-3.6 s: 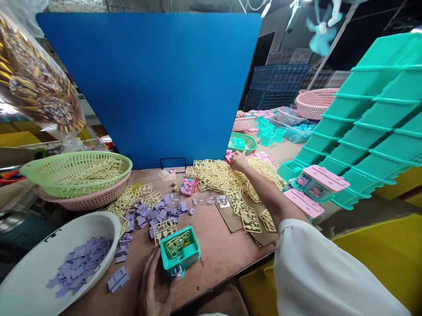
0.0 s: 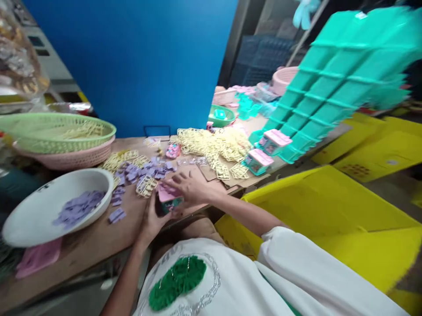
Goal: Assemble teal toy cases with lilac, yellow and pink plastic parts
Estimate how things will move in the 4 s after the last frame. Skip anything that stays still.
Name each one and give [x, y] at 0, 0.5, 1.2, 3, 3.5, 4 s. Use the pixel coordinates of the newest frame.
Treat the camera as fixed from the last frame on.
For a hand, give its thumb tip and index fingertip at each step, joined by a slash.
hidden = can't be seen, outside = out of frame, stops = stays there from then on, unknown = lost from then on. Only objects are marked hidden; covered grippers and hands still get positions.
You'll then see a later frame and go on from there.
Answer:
teal toy case with yellow parts: [169, 200] [271, 144] [276, 147] [279, 217] [293, 207] [318, 188]
pink case lid: [167, 191] [275, 135] [279, 139] [283, 216] [296, 206] [319, 187]
left hand: [174, 206]/[158, 185] [170, 204]/[156, 185] [168, 203]/[163, 191] [238, 199]/[258, 194] unknown
right hand: [168, 205]/[159, 179] [262, 144]/[280, 125] [266, 146]/[274, 137] [275, 209]/[285, 222] unknown

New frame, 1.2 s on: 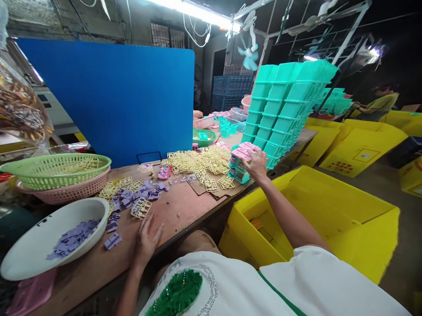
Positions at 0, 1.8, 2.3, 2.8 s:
teal toy case with yellow parts: [247, 158] [277, 227] [283, 211] [292, 187]
pink case lid: [247, 151] [281, 224] [285, 210] [292, 187]
left hand: [161, 223]/[156, 213] [229, 210]/[246, 202] unknown
right hand: [241, 158]/[246, 151] [272, 219]/[285, 231] unknown

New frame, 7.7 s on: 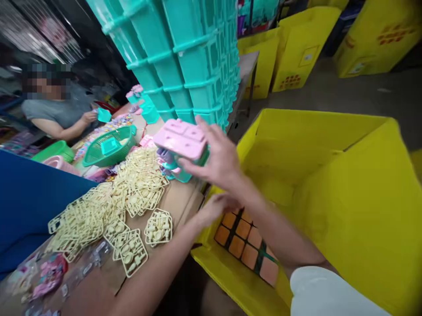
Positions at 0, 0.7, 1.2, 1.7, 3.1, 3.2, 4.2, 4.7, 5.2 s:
teal case with pink lid: [184, 147] [249, 178] [285, 197] [282, 214] stops
teal case with pink lid: [177, 170] [177, 170] [177, 170] [177, 170] [177, 163] [183, 162] [248, 177] [247, 184] [247, 184]
left hand: [234, 193]/[241, 195] [257, 181]/[240, 160] [247, 205]/[240, 183] [249, 207]/[246, 188] [235, 174]/[242, 178] [235, 174]/[242, 178] [229, 178]/[226, 178] [234, 183]/[230, 185] [249, 189]/[245, 186]
right hand: [181, 160]/[186, 123] [260, 166]/[253, 159] [275, 200]/[282, 184] [268, 215]/[280, 202] [184, 174]/[181, 148] [189, 174]/[186, 144] [242, 177]/[251, 168] unknown

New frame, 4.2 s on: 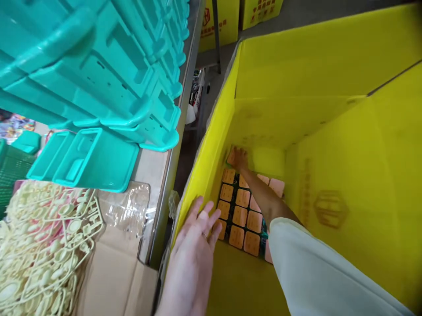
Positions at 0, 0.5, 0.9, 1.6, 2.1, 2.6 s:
empty teal toy case: [98, 160] [98, 160] [98, 160] [98, 160] [98, 160] [96, 185]
left hand: [202, 210]/[201, 196] [212, 218]/[210, 202] [246, 266]/[234, 211] unknown

